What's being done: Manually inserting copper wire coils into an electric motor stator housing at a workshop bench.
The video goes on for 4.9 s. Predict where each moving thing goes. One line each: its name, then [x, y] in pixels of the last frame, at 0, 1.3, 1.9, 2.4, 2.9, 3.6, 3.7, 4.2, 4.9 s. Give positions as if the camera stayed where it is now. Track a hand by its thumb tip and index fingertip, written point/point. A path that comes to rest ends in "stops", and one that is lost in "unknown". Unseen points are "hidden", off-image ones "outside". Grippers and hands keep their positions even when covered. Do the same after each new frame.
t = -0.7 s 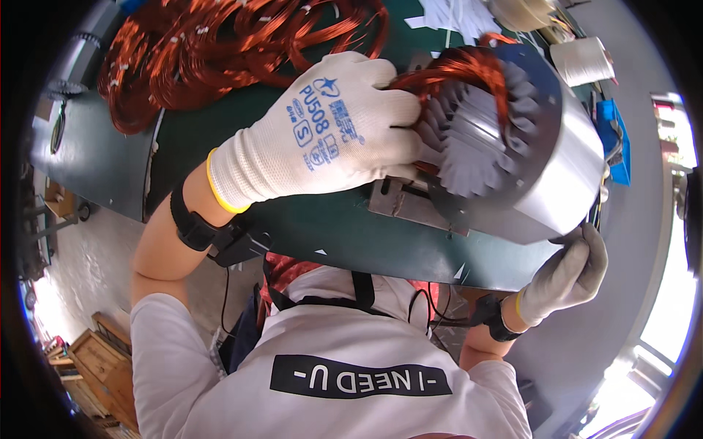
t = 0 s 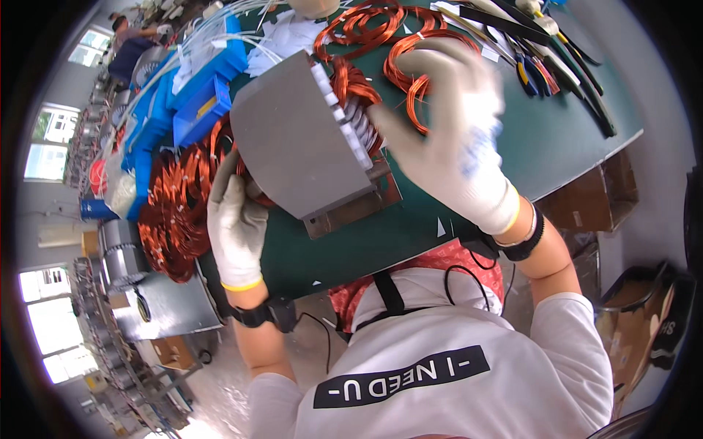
grey metal stator with copper windings: [308, 134] [310, 134] [304, 134] [305, 140] [315, 127] [333, 116] [337, 111] [339, 112] [301, 133]
left hand: [232, 177]/[238, 148] [252, 198]/[243, 179] [240, 185]/[237, 164] [252, 165]/[247, 147] [278, 144]/[271, 133] [275, 163]/[263, 159] [275, 159]/[269, 154] [276, 178]/[272, 158] [229, 102]/[277, 93]
right hand: [409, 101]/[420, 66] [394, 149]/[398, 153] [399, 159]/[398, 152] [384, 100]/[370, 74] [407, 94]/[396, 70] [430, 105]/[426, 81] [425, 108]/[420, 85] [425, 118]/[407, 92] [335, 39]/[314, 70]

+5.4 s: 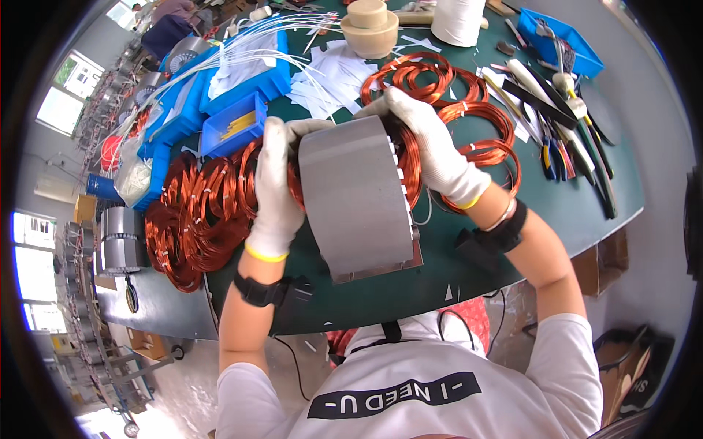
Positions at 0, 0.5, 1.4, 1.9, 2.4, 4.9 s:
grey metal stator with copper windings: [355, 195] [354, 189] [354, 189] [354, 189] [354, 189] [318, 184]
white insulation paper strip: hidden hidden [464, 221] [410, 314] [416, 305] hidden
left hand: [271, 124]/[323, 126] [246, 156]/[290, 157] [398, 332]/[380, 212] [411, 338]/[392, 280] [368, 337]/[356, 312] [241, 147]/[271, 140]
right hand: [395, 86]/[359, 116] [364, 59]/[354, 59] [452, 276]/[451, 214] [423, 339]/[410, 296] [430, 313]/[421, 287] [397, 93]/[375, 101]

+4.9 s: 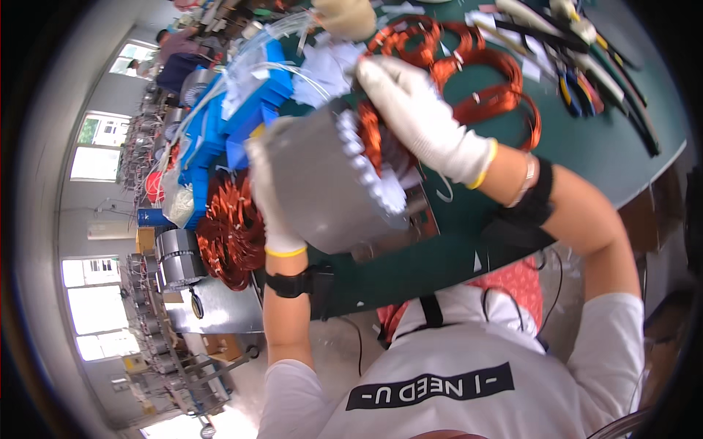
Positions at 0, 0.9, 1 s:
grey metal stator with copper windings: [331, 176] [359, 166] [359, 166]
left hand: [261, 158]/[287, 146] [273, 188]/[290, 174] [269, 187]/[284, 173]
right hand: [369, 76]/[359, 89] [502, 109]/[497, 99] [495, 101]/[490, 90]

